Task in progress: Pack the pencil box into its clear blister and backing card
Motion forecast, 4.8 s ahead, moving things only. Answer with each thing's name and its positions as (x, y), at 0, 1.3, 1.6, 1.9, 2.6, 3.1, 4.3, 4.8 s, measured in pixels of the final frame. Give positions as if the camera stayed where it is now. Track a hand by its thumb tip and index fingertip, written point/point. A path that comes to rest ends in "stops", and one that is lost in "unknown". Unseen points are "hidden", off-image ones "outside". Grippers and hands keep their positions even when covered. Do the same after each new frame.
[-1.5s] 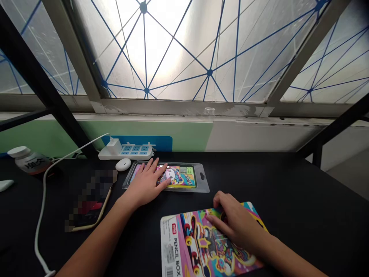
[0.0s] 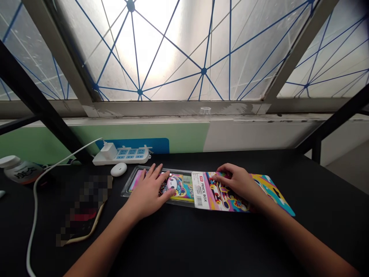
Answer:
colorful cartoon pencil box: (165, 186) hidden hidden (182, 176) (182, 185) (188, 183) hidden hidden
clear plastic blister tray: (168, 187) hidden hidden (183, 176) (184, 187) (189, 185) (139, 178) (137, 178)
printed cartoon backing card: (241, 193) (175, 189) (181, 192) (176, 179) (178, 200) (184, 175) (201, 188) (201, 187)
left hand: (175, 190)/(171, 173) (156, 169)/(156, 162) (165, 178)/(162, 168) (165, 180)/(161, 182) (173, 196)/(167, 172) (173, 189)/(170, 166) (181, 209)/(174, 172) (175, 194)/(172, 171)
right hand: (213, 176)/(217, 175) (169, 177)/(172, 168) (206, 182)/(208, 174) (212, 184)/(214, 184) (201, 186)/(199, 171) (208, 188)/(207, 175) (220, 203)/(210, 189) (183, 209)/(172, 182)

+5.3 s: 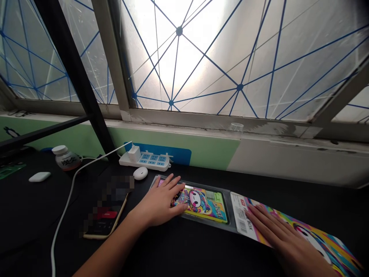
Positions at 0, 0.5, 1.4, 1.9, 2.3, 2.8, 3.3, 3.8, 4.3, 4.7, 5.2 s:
colorful cartoon pencil box: (191, 200) (191, 200) (196, 198) (196, 198) (206, 247) (206, 261) (207, 261) (209, 249) (202, 244) (199, 241) (202, 248)
clear plastic blister tray: (194, 202) (203, 203) stops
printed cartoon backing card: (289, 233) (248, 271) (200, 217) stops
left hand: (187, 206)/(187, 186) (191, 200)/(189, 182) (192, 201)/(190, 185) (180, 196)/(179, 173) (164, 241)/(179, 233) (162, 269)/(165, 221) (167, 270)/(162, 223) (164, 254)/(166, 232) (163, 257)/(160, 214) (162, 258)/(161, 214) (162, 254)/(162, 215)
right hand: (273, 237)/(249, 216) outside/(187, 276) (212, 196)/(213, 190) (213, 203)/(215, 194) (255, 267)/(233, 247) outside/(230, 244) (260, 275)/(244, 242) (252, 239)/(243, 225) (199, 236)/(200, 222) (200, 224)/(203, 221) outside/(236, 269)

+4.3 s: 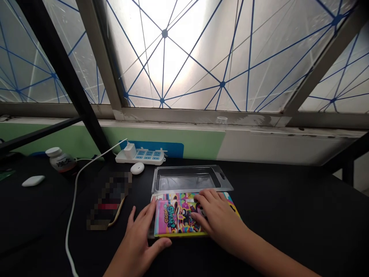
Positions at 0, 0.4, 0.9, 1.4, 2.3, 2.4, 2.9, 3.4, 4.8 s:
colorful cartoon pencil box: (195, 218) (193, 216) (195, 220) (194, 219) (188, 178) (188, 179) (184, 177) stops
printed cartoon backing card: (193, 197) (193, 197) (193, 197) (193, 197) (193, 197) (193, 197) (202, 213) (212, 237) (269, 204)
left hand: (163, 234)/(158, 199) (162, 234)/(159, 198) (162, 230)/(160, 201) (150, 236)/(156, 200) (171, 182)/(166, 170) (173, 179)/(169, 168) (184, 175)/(178, 164) (181, 177)/(175, 165) (186, 186)/(183, 174)
right hand: (192, 213)/(193, 202) (193, 203)/(196, 201) (238, 271)/(222, 232) (236, 227)/(228, 209) (213, 186)/(208, 175) (213, 191)/(208, 178) (202, 247)/(191, 204) (201, 215)/(206, 212) (232, 182)/(237, 183)

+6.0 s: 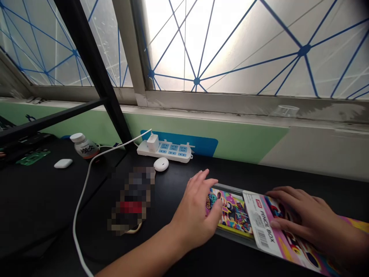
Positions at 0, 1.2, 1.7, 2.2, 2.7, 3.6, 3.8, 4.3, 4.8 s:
printed cartoon backing card: (308, 240) (256, 219) (265, 224) (261, 222) (255, 221) (267, 219) (267, 218) (255, 214) (256, 214)
left hand: (221, 203)/(220, 184) (206, 185)/(205, 172) (198, 190)/(211, 175) (202, 196)/(214, 181) (197, 187)/(197, 177) (202, 188)/(204, 187) (203, 187)/(204, 186) (200, 185)/(203, 185) (198, 184)/(200, 176)
right hand: (268, 216)/(263, 198) (294, 205)/(279, 191) (296, 214)/(284, 197) (283, 214)/(273, 198) (286, 213)/(274, 198) unknown

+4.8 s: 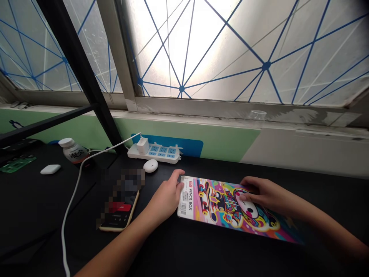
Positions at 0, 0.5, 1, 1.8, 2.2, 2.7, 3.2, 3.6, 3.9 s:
colorful cartoon pencil box: hidden hidden (235, 200) (222, 207) (230, 209) (231, 211) (216, 213) (204, 214) (196, 215)
clear plastic blister tray: hidden hidden (235, 199) (225, 209) (233, 211) (236, 216) (203, 198) (183, 186) (186, 190)
printed cartoon backing card: (234, 206) (235, 205) (232, 209) (223, 227) (230, 212) (228, 199) (239, 214) (241, 210) (248, 213)
left hand: (183, 182)/(185, 175) (184, 180)/(187, 176) (187, 191)/(189, 198) (204, 218)/(202, 185) (205, 219)/(209, 189) (200, 208)/(202, 195) (210, 237)/(211, 208) (218, 236)/(206, 187) (219, 237)/(209, 190)
right hand: (240, 196)/(240, 193) (252, 200)/(259, 198) unknown

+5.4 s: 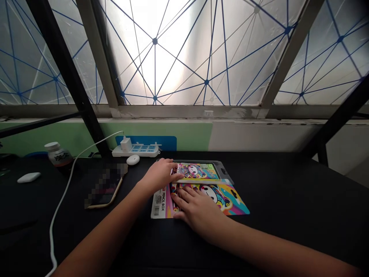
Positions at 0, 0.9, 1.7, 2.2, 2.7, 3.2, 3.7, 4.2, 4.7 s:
colorful cartoon pencil box: (189, 171) (190, 171) (191, 201) (196, 207) (198, 211) (202, 205) (197, 205) (197, 210) (197, 201)
printed cartoon backing card: (199, 200) (194, 190) stops
left hand: (183, 175)/(178, 168) (181, 172)/(177, 161) (170, 202)/(173, 191) (169, 224)/(158, 184) (170, 223)/(159, 187) (168, 211)/(164, 211) (170, 225)/(157, 181) (161, 207)/(163, 191) (148, 199)/(154, 182)
right hand: (174, 219)/(171, 198) (200, 175)/(199, 166) (226, 206)/(216, 198) (228, 226)/(220, 202) (238, 206)/(228, 194) (233, 197)/(234, 195) (185, 195)/(189, 192) (222, 273)/(212, 231) (237, 203)/(232, 186)

